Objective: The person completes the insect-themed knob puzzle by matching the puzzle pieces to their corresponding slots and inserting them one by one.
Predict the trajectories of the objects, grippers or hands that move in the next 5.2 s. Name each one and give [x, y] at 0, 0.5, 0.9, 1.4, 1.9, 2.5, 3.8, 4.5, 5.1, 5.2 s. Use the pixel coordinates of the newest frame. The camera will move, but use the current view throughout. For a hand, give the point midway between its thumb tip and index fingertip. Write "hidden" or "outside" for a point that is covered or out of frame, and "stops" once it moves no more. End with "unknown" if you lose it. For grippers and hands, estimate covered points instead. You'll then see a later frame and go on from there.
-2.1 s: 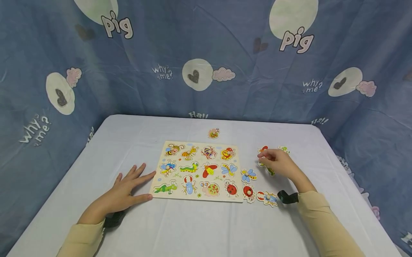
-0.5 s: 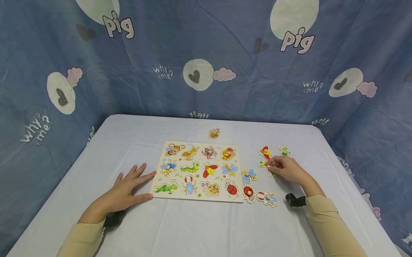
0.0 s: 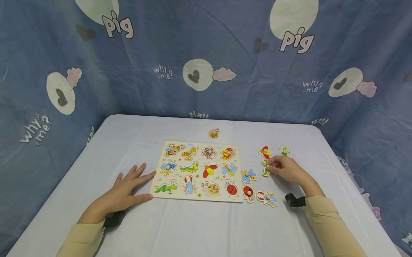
green caterpillar puzzle piece: [266, 168] [265, 169] [265, 169] [265, 168] [257, 164] [242, 161] [208, 161] [194, 165] [188, 168] [188, 168]
right hand: [260, 167] [259, 170] [260, 169] [260, 167] [251, 163] [235, 160] [203, 160] [189, 163] [184, 167] [183, 167]

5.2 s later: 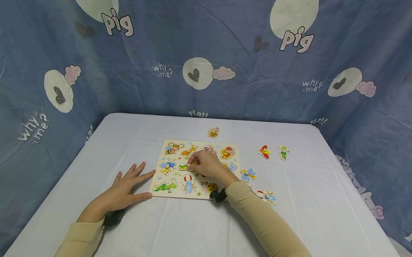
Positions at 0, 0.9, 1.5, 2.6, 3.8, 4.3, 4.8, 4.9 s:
right hand: [183, 166] [183, 166] [198, 157] [240, 149] [257, 149] stops

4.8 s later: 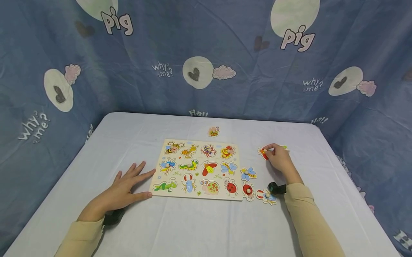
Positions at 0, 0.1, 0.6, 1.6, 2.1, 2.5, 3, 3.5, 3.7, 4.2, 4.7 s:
red-winged firefly puzzle piece: [264, 153] [264, 153] [263, 155] [254, 156] [247, 157] [239, 158] [228, 161] [219, 164] [217, 164] [211, 166] [209, 167]
right hand: [258, 150] [258, 151] [258, 153] [249, 154] [243, 155] [235, 156] [224, 159] [215, 162] [212, 162] [206, 163] [204, 165]

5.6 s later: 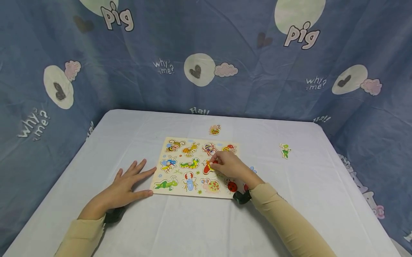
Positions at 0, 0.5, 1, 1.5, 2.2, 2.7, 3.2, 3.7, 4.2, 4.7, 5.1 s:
right hand: [204, 165] [203, 165] [203, 166] [211, 161] [231, 165] [239, 169] [240, 171] [241, 170] [246, 167] stops

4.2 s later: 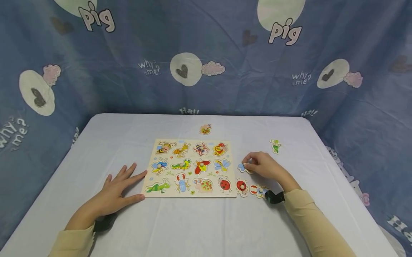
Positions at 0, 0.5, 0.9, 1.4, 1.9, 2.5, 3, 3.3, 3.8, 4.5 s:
blue-winged dragonfly puzzle piece: [245, 168] [245, 168] [245, 167] [245, 166] [245, 167] [245, 166] [245, 166] [245, 166] [241, 161] [226, 162]
right hand: [237, 165] [238, 165] [238, 164] [239, 163] [239, 164] [241, 164] [241, 165] [241, 164] [238, 160] [223, 161]

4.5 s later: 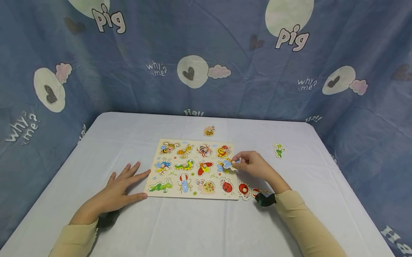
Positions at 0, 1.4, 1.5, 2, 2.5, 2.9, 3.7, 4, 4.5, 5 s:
right hand: [226, 163] [219, 167] [219, 167] [219, 168] [222, 167] [233, 162] [262, 150] [268, 149] stops

